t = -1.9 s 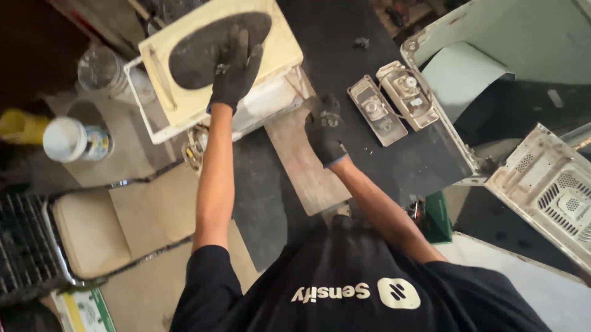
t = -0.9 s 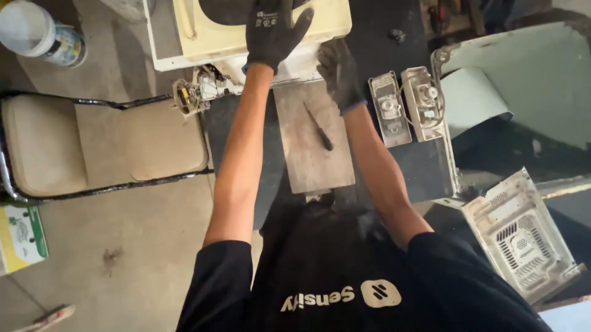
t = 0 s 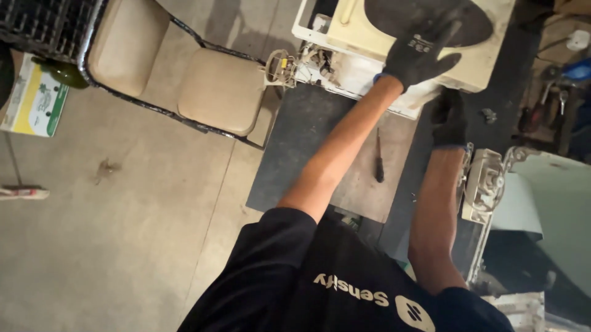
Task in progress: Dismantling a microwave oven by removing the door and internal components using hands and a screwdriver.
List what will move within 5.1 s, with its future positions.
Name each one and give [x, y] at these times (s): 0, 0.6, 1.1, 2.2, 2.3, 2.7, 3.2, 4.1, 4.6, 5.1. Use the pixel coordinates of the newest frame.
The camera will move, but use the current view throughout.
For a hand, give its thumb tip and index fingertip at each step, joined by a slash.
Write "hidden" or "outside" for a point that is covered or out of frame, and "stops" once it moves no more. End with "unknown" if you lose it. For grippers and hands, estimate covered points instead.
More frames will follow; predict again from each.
cream microwave door with dark window: [425, 26] [425, 26] [425, 26] [425, 26] [425, 26] [425, 26] [431, 32] [431, 31] [442, 30] [481, 49]
left hand: [457, 55]/[459, 19] [459, 55]/[460, 19] [461, 56]/[463, 20] [449, 48]/[452, 39] [436, 50]/[440, 44] [365, 4]/outside [361, 6]/outside [362, 4]/outside outside [454, 4]/outside
right hand: [444, 96]/[453, 91] [454, 85]/[448, 87] [454, 89]/[458, 96] [407, 140]/[404, 143] [427, 131]/[428, 137] [502, 66]/[509, 49] [499, 55]/[496, 44] [493, 54]/[498, 41] [503, 53]/[503, 48] [528, 80]/[523, 65]

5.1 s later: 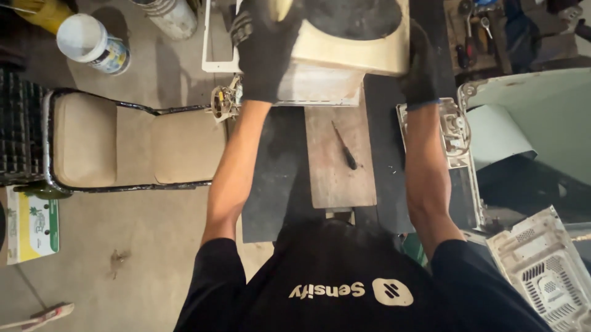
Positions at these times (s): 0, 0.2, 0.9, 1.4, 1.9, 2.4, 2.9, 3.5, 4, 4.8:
cream microwave door with dark window: [342, 28] [372, 23] [399, 98] [335, 147] [311, 176] [304, 171] [298, 169] [303, 173] [308, 169] [307, 162]
right hand: [415, 30]/[406, 18] [451, 20]/[429, 6] [496, 91]/[469, 79] [411, 146]/[406, 133] [365, 156]/[359, 141] [346, 149]/[342, 137] [355, 158]/[359, 143] [341, 160]/[344, 146] [338, 138]/[351, 131] [333, 145]/[347, 131]

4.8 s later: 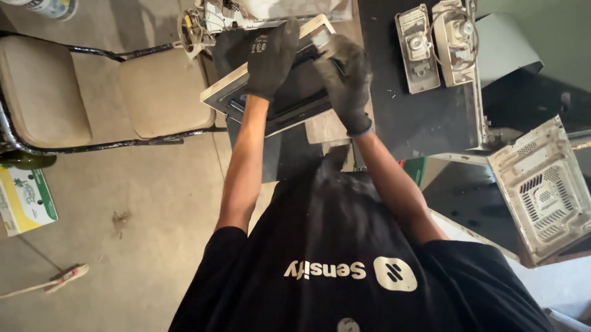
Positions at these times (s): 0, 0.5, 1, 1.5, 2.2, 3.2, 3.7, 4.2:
cream microwave door with dark window: [294, 83] [282, 86] [257, 78] [249, 97] [325, 105] [568, 197] [536, 191] [540, 192]
left hand: [289, 41]/[289, 22] [266, 62]/[271, 32] [187, 26]/[210, 24] [207, 69]/[197, 50] [296, 110]/[280, 107] [477, 145]/[463, 142] [405, 134]/[395, 134] [409, 136]/[400, 136]
right hand: [323, 59]/[338, 38] [294, 81]/[302, 69] [336, 89]/[331, 86] [313, 99]/[318, 85] [400, 159]/[396, 155] [574, 230]/[569, 219] [524, 209]/[520, 206] [529, 208]/[511, 205]

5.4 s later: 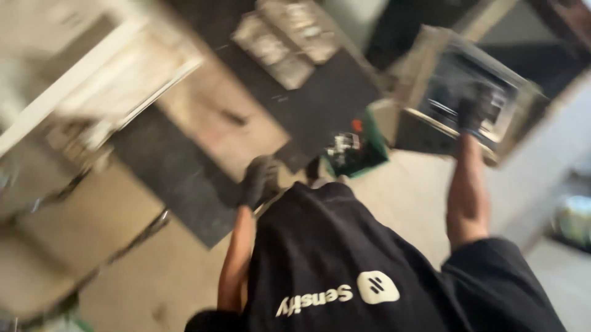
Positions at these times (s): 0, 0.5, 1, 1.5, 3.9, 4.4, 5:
white microwave oven body: [97, 69] [97, 69] [97, 69] [117, 59] [129, 19] [94, 37] [98, 46]
wire bundle with plastic latch bracket: [88, 152] [88, 152] [88, 152] [88, 152] [67, 152] [24, 129] [69, 141]
left hand: [267, 161]/[269, 158] [213, 193]/[221, 190] [172, 197]/[183, 191] [95, 156]/[83, 152] [69, 172]/[54, 154] [79, 153]/[56, 146] [103, 132]/[96, 129]
right hand: [467, 92]/[474, 88] [327, 100]/[328, 106] [80, 57]/[62, 30] [108, 55]/[102, 29] outside [51, 12]/outside [153, 83]/[146, 71]

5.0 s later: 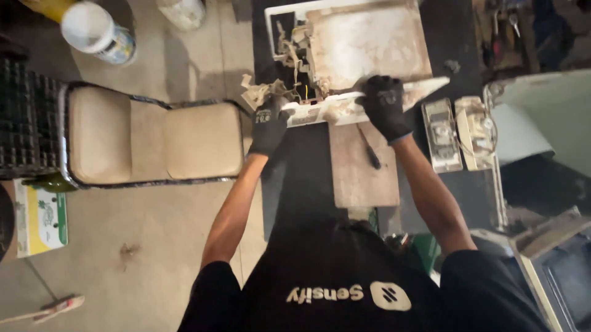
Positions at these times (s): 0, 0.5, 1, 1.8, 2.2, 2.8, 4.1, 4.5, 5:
white microwave oven body: [356, 57] [350, 77] [353, 74] [351, 94] [354, 77] stops
black-handled screwdriver: [369, 149] [370, 147] [371, 125] [373, 79] [440, 150] [421, 208] hidden hidden hidden
wire bundle with plastic latch bracket: [265, 92] [274, 130] stops
left hand: [291, 104]/[285, 98] [293, 147]/[290, 141] [348, 128]/[348, 112] [365, 114]/[343, 84] [362, 114]/[338, 83] [350, 113]/[334, 84] [306, 223]/[323, 202] [307, 216]/[310, 214] [300, 198]/[295, 200]
right hand: [355, 100]/[359, 90] [370, 146]/[377, 138] [421, 157]/[419, 159] [387, 93]/[379, 79] [443, 162]/[446, 158] [427, 226]/[427, 217] [370, 259]/[375, 258] [362, 241]/[363, 239] [365, 219]/[363, 224]

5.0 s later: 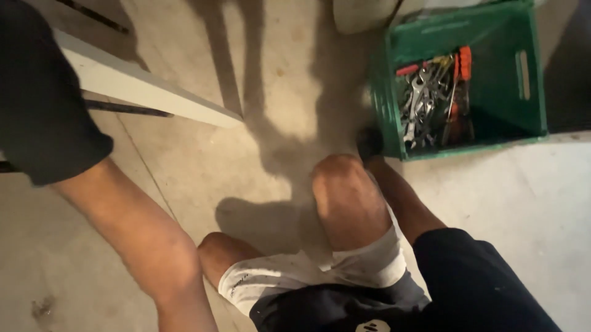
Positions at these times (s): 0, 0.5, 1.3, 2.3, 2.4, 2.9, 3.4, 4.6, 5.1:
left hand: [64, 45]/[45, 58] outside [102, 239]/[102, 178] outside [54, 167]/[66, 146] [197, 237]/[217, 230] [199, 152]/[190, 145] outside outside
right hand: [372, 125]/[373, 135] [368, 157]/[370, 154] outside outside outside unknown

